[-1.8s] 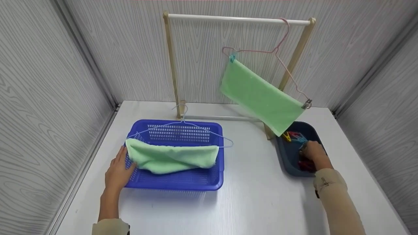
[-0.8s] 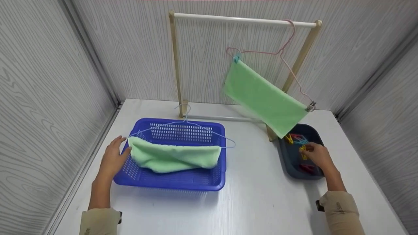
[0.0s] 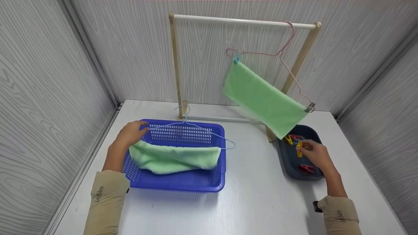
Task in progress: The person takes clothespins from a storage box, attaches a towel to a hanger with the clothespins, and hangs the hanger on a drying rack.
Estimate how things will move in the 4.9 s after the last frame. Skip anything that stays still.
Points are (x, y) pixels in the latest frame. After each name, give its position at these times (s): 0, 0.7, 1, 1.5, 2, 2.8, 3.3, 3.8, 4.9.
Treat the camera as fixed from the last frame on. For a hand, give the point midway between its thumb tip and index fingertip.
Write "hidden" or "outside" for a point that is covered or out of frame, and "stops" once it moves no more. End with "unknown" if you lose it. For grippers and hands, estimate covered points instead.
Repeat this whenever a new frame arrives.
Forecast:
light blue wire hanger: (185, 122) (184, 123) (183, 123) (181, 115) (171, 115) (171, 117) (173, 117) (177, 116) (175, 112)
yellow clothespin: (299, 149) (295, 149) (294, 149) (295, 150) (293, 152) stops
left hand: (147, 123) (147, 127) (143, 132) (139, 124) (126, 129) (123, 131) (125, 133) (127, 128) (117, 124)
right hand: (296, 143) (291, 142) (291, 142) (291, 144) (289, 145) stops

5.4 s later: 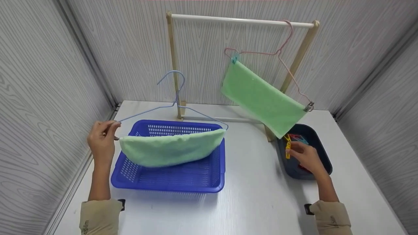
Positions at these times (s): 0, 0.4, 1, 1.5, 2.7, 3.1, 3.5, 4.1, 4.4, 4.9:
light blue wire hanger: (176, 104) (179, 96) (191, 88) (199, 90) (202, 93) (202, 93) (200, 92) (202, 93) (202, 94) (206, 97)
light green towel: (171, 149) (179, 147) (189, 143) (200, 145) (203, 146) (202, 145) (201, 145) (202, 146) stops
yellow clothespin: (288, 151) (287, 149) (286, 145) (285, 141) (281, 131) (278, 129) (276, 128) (273, 125) (272, 126) (269, 129)
left hand: (116, 121) (119, 117) (129, 112) (139, 113) (142, 117) stops
right hand: (285, 144) (284, 143) (284, 140) (283, 135) (280, 126) (279, 124) (278, 123) (275, 121) (275, 121) (268, 126)

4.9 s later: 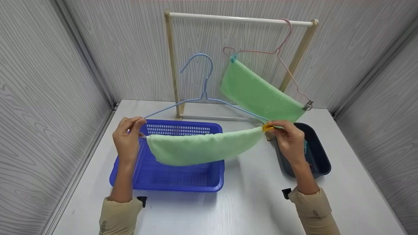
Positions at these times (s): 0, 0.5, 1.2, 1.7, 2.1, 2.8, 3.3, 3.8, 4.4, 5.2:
yellow clothespin: (268, 128) (268, 125) (271, 121) (270, 122) (271, 123) (269, 119) stops
left hand: (141, 117) (143, 118) (150, 121) (151, 122) (151, 119) (147, 121) stops
right hand: (267, 125) (267, 121) (269, 119) (270, 120) (271, 121) (280, 121) (290, 123) (294, 126) (295, 135) (295, 153)

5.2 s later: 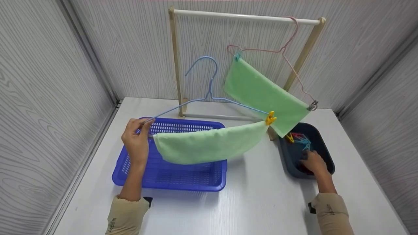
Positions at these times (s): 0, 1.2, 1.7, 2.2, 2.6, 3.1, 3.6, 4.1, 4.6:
red clothespin: hidden (305, 167) (303, 161) (304, 153) (305, 147) (304, 141) (301, 139) (297, 139) (292, 138)
right hand: (299, 153) (308, 163) (303, 157) unknown

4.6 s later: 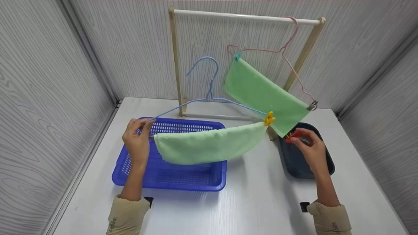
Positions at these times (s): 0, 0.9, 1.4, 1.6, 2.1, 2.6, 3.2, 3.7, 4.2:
light blue wire hanger: (210, 96) (210, 91) (209, 77) (209, 73) (213, 67) (223, 72) stops
light green towel: (208, 146) (207, 144) (208, 130) (208, 127) (215, 123) (221, 127) stops
yellow clothespin: (269, 119) (267, 113) (266, 96) (265, 91) (275, 86) (280, 94) stops
red clothespin: (292, 138) (280, 140) (275, 137) (274, 136) (266, 134) (259, 133) (250, 132) (244, 129) (237, 128)
left hand: (151, 118) (151, 114) (151, 105) (152, 103) (155, 98) (163, 100) stops
right hand: (293, 132) (280, 137) (277, 133) (275, 132) (267, 130) (261, 128) (251, 127) (246, 123) (239, 124)

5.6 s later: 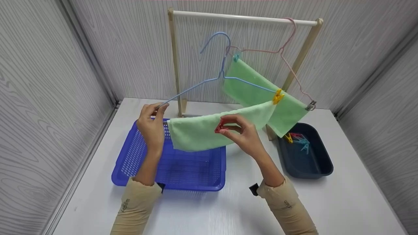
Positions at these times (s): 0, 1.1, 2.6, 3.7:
light green towel: (212, 132) (218, 130) (221, 132) (223, 130)
red clothespin: (219, 127) (205, 124) (188, 118) (177, 117)
right hand: (220, 122) (205, 119) (188, 114) (175, 115)

